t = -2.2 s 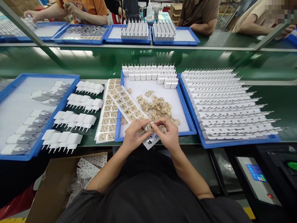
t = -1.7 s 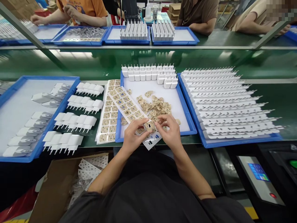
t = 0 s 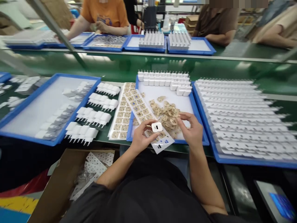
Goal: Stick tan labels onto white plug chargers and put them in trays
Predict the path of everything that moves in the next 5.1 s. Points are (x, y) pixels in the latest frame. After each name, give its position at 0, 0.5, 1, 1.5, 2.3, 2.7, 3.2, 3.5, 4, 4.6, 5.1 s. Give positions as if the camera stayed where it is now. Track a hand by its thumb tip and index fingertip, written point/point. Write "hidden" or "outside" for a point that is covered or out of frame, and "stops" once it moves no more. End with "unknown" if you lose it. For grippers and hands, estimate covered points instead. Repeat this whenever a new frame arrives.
white plug charger: (156, 127) (100, 136) (100, 136) (98, 137) stops
white plug charger: (180, 91) (180, 91) (180, 91) (180, 91) (180, 91) (180, 91) (174, 100) (165, 119) (160, 127) stops
tan label: hidden hidden hidden hidden (180, 124) (183, 123) (183, 124) (175, 129) (168, 133) (163, 130) (162, 130)
left hand: (159, 134)/(155, 122) (104, 134)/(98, 130) (112, 131)/(105, 128) (153, 143)/(155, 134) (159, 145)/(167, 129) (180, 95)/(182, 86) (179, 103)/(173, 91) (165, 119)/(164, 108) (161, 134)/(160, 123) stops
right hand: (179, 120)/(179, 116) (179, 118)/(178, 115) (172, 128)/(169, 125) (158, 142)/(156, 136) (182, 125)/(181, 124) (184, 126)/(182, 125) (185, 127)/(184, 126) (179, 133)/(179, 132) (169, 137)/(169, 136) (168, 127)/(168, 127) (167, 127)/(167, 126)

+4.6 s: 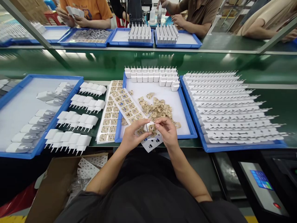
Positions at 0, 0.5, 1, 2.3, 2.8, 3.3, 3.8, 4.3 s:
white plug charger: (150, 127) (149, 127) (149, 127) (146, 127) (146, 128) (130, 126) (74, 126) (69, 131)
tan label: (152, 127) (151, 127) (149, 127) (146, 131) (146, 129) (166, 111) hidden hidden
left hand: (151, 133)/(150, 122) (151, 133)/(150, 122) (150, 133)/(149, 121) (148, 134)/(146, 128) (148, 134)/(144, 126) (141, 129)/(138, 118) (85, 126)/(80, 118) (78, 130)/(73, 123)
right hand: (156, 124)/(157, 123) (156, 124)/(156, 123) (153, 125)/(155, 124) (150, 126)/(150, 124) (151, 130)/(149, 129) (166, 114)/(166, 112) (167, 115)/(167, 113) (166, 117)/(167, 115)

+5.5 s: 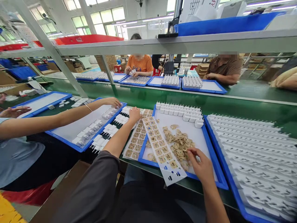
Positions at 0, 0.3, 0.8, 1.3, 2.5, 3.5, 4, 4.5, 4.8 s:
white plug charger: (199, 123) (199, 123) (199, 123) (199, 123) (189, 138) (173, 157) stops
tan label: hidden hidden hidden (183, 168) (196, 157) (175, 158) (174, 158) stops
left hand: (142, 115)/(139, 111) (148, 117)/(147, 114) (173, 176)/(174, 162) (173, 177)/(174, 160) (191, 143)/(193, 131) (171, 164)/(172, 153) (171, 163)/(173, 153) (171, 163)/(172, 152) (171, 163)/(170, 152)
right hand: (189, 153)/(188, 152) (189, 154)/(187, 152) (178, 167)/(175, 163) (185, 166)/(183, 167) (199, 162)/(197, 160) (180, 156)/(179, 154) (177, 156)/(178, 154) (175, 156)/(176, 153) (178, 158)/(179, 153)

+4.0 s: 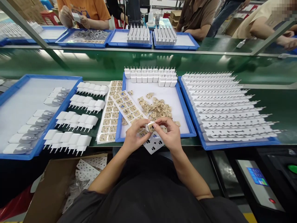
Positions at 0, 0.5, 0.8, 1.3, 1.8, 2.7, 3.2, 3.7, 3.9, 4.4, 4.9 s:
white plug charger: (151, 126) (150, 126) (150, 126) (148, 126) (149, 128) (122, 124) outside hidden hidden hidden hidden
tan label: (151, 127) (150, 127) (149, 126) (149, 131) (150, 130) (170, 114) hidden hidden hidden hidden hidden
left hand: (150, 132)/(150, 122) (150, 132)/(149, 122) (149, 132)/(147, 123) (148, 131)/(147, 128) (149, 133)/(147, 128) (121, 129)/(115, 117) (1, 123)/outside unknown
right hand: (154, 125)/(155, 122) (153, 125)/(153, 122) (156, 126)/(156, 121) (152, 126)/(153, 124) (153, 129)/(152, 125) (171, 116)/(171, 112) (170, 117)/(171, 113) (171, 117)/(169, 115) (171, 117)/(168, 116) (174, 82)/(175, 73) (175, 86)/(176, 82)

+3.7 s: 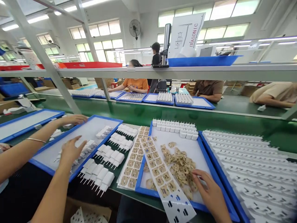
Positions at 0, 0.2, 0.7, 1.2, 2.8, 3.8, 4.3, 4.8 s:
white plug charger: (195, 136) (195, 136) (193, 138) (195, 138) (177, 144) hidden hidden (171, 148)
right hand: (194, 176)/(192, 173) (194, 176)/(191, 174) (193, 138)/(193, 130) (195, 140)/(196, 137) (176, 149)/(175, 140) unknown

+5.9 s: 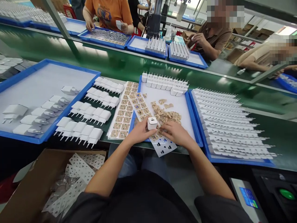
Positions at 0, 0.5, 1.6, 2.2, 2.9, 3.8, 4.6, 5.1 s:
white plug charger: (152, 123) (154, 125) (153, 124) (150, 123) (159, 97) (161, 95) (166, 100) (166, 99)
tan label: hidden hidden (174, 126) (165, 120) (173, 99) (171, 99) (168, 100) (168, 99)
left hand: (156, 129)/(154, 122) (158, 131)/(156, 125) (158, 128)/(157, 120) (155, 128)/(153, 120) (164, 100)/(160, 94) (166, 96)/(163, 93) (168, 103)/(166, 96) (169, 103)/(168, 96)
right hand: (162, 132)/(160, 130) (161, 132)/(159, 131) (176, 128)/(175, 128) (167, 121)/(169, 120) (177, 96)/(177, 96) stops

